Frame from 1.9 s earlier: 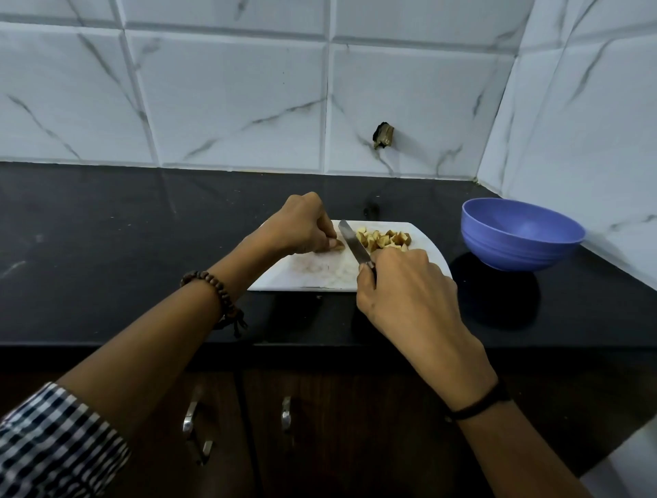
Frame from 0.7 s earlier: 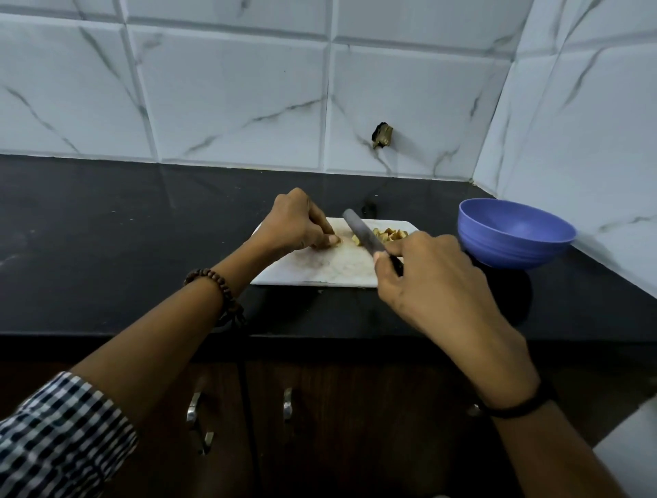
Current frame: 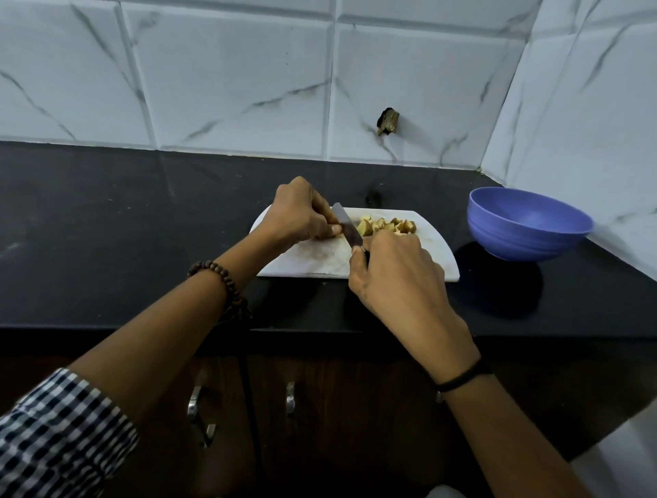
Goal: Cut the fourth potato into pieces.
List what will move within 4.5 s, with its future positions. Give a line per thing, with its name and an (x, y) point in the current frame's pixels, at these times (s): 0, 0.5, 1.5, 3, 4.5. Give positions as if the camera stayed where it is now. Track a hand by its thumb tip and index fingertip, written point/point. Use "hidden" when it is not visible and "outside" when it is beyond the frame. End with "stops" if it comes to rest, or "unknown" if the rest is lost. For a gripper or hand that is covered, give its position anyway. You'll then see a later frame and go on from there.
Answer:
black-handled kitchen knife: (356, 241) (350, 247) (365, 251) (379, 265) (388, 246)
left hand: (335, 231)/(336, 224) (336, 231)/(335, 224) (302, 222)/(311, 220) (301, 219)/(314, 213) (337, 233)/(328, 223)
right hand: (356, 249)/(364, 254) (349, 266)/(354, 252) (368, 253)/(373, 248) (381, 268)/(396, 286) (393, 246)/(408, 253)

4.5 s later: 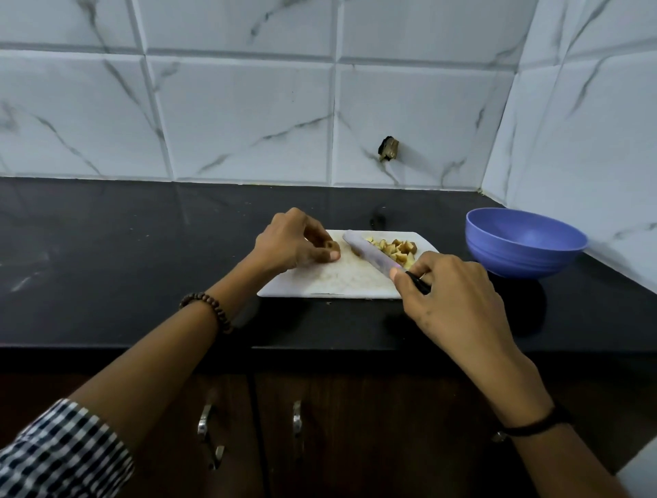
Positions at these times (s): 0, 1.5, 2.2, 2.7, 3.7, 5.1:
black-handled kitchen knife: (388, 265) (360, 275) (387, 258) (391, 262) (382, 252) (375, 272)
left hand: (340, 254)/(332, 245) (330, 244)/(325, 240) (298, 232)/(297, 228) (349, 248)/(344, 242) (332, 246)/(338, 248) (326, 250)/(326, 248)
right hand: (392, 265)/(407, 272) (362, 287)/(372, 280) (393, 255)/(400, 263) (396, 259)/(401, 259) (387, 255)/(398, 265) (377, 274)/(384, 263)

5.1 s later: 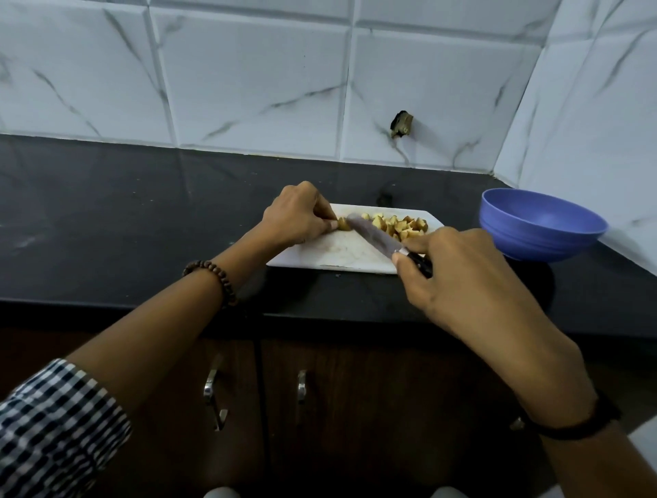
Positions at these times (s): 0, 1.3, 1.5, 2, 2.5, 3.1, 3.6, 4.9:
black-handled kitchen knife: (389, 245) (380, 254) (391, 256) (389, 236) (369, 237) (380, 260) (358, 241) (399, 246)
left hand: (336, 223)/(335, 221) (349, 223)/(344, 223) (350, 222)/(343, 223) (350, 223)/(344, 223) (342, 221)/(344, 222) (340, 219)/(340, 221) (316, 208)/(321, 208) (356, 237)/(351, 228)
right hand: (392, 247)/(398, 237) (379, 255)/(387, 260) (393, 257)/(399, 254) (395, 234)/(399, 241) (369, 244)/(377, 252) (376, 284)/(385, 274) (362, 250)/(371, 244) (398, 247)/(403, 232)

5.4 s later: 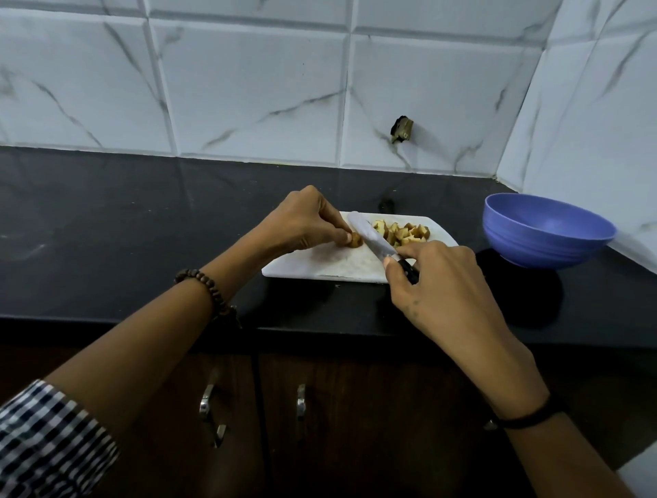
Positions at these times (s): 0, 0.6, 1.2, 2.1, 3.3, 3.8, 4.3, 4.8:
black-handled kitchen knife: (385, 251) (367, 255) (414, 264) (400, 259) (412, 258) (399, 263) stops
small potato chunk: hidden hidden hidden hidden hidden (315, 245) (333, 248) (344, 244)
left hand: (352, 241)/(352, 238) (351, 240)/(350, 237) (359, 239)/(350, 238) (362, 237)/(354, 234) (333, 226)/(341, 225) (314, 232)/(312, 240) (330, 243)/(341, 241) (347, 250)/(352, 237)
right hand: (384, 252)/(389, 243) (367, 270)/(374, 262) (415, 266)/(421, 254) (399, 261)/(406, 252) (413, 256)/(419, 246) (401, 265)/(410, 253) (397, 265)/(403, 256) (399, 263)/(397, 254)

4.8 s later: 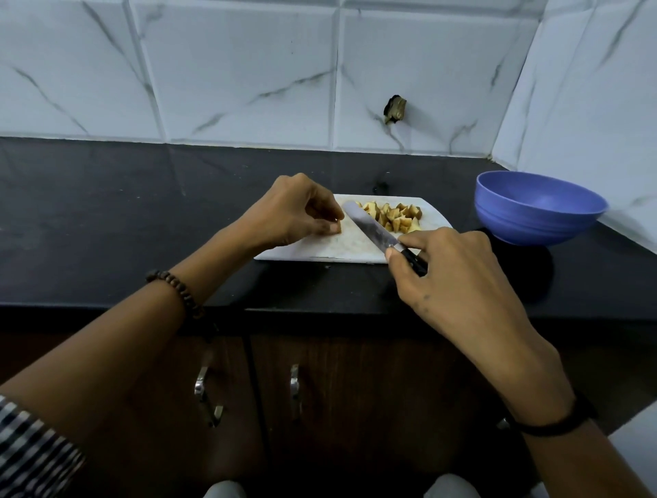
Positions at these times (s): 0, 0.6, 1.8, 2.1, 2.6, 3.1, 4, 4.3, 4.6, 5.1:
black-handled kitchen knife: (387, 241) (369, 240) (421, 244) (424, 242) (394, 246) (396, 241) (405, 247) (415, 236) (409, 235) (389, 238)
small potato chunk: (335, 225) (338, 227) (339, 225) (346, 224) (356, 225) (358, 222) hidden hidden hidden hidden
left hand: (337, 231)/(342, 218) (337, 230)/(326, 208) (336, 228)/(350, 212) (349, 227)/(351, 217) (355, 224)/(359, 219) (350, 223)/(355, 216) (338, 216)/(342, 212) (361, 214)/(355, 212) (361, 218)/(358, 217) (354, 220)/(353, 218)
right hand: (387, 241)/(386, 233) (362, 240)/(368, 234) (422, 247)/(421, 235) (426, 241)/(427, 219) (394, 248)/(395, 235) (396, 243)/(399, 223) (407, 250)/(408, 240) (417, 237)/(422, 218) (408, 236)/(416, 217) (390, 240)/(397, 231)

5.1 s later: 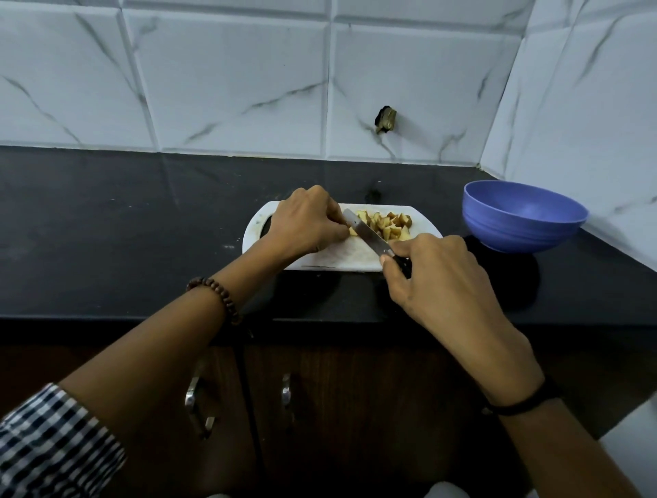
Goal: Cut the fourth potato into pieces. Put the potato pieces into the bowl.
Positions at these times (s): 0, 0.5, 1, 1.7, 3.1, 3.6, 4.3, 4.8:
black-handled kitchen knife: (380, 246) (406, 253) (339, 256) (347, 238) (325, 248) stops
handful of diced potato: (385, 225) (385, 225) (385, 225) (385, 225) (380, 219) (378, 216) (436, 154) (527, 190)
left hand: (345, 228)/(344, 227) (346, 224)/(343, 221) (293, 209)/(302, 198) (296, 203)/(303, 197) (365, 242)/(355, 218) (365, 237)/(372, 214) (413, 178)/(419, 161) (494, 194)/(507, 188)
right hand: (379, 249)/(387, 239) (408, 256)/(410, 243) (339, 259)/(344, 248) (349, 242)/(352, 225) (374, 245)/(398, 218) (380, 240)/(375, 215) (422, 186)/(420, 180) (531, 198)/(520, 198)

